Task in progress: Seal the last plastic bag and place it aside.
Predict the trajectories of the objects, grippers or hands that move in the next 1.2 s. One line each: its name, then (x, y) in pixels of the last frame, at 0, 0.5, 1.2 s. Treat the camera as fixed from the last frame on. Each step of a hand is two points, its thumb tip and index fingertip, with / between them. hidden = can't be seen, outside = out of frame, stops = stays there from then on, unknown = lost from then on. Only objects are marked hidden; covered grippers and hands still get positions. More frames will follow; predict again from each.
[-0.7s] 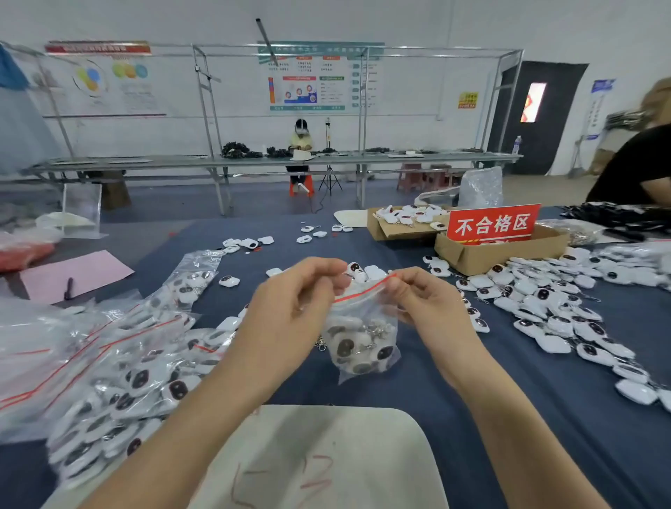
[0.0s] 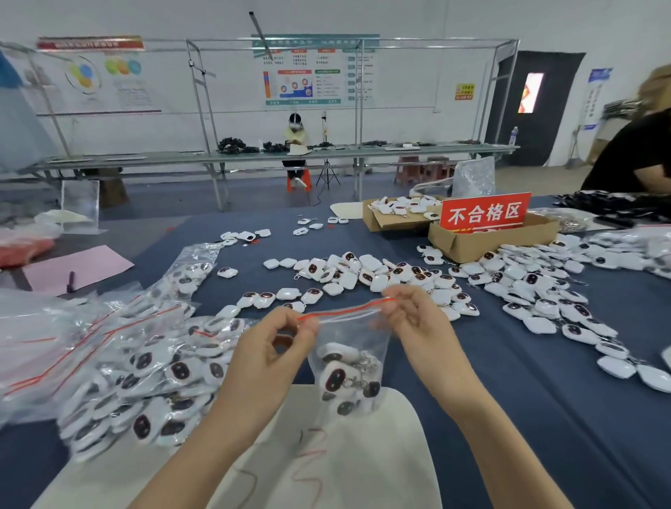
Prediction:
clear zip bag of white key fobs: (349, 359) (332, 372) (300, 379)
left hand: (316, 320)/(317, 337) (300, 323)/(303, 334) (275, 319)/(281, 328)
right hand: (382, 301)/(376, 295) (306, 318)/(319, 322) (291, 323)/(291, 327)

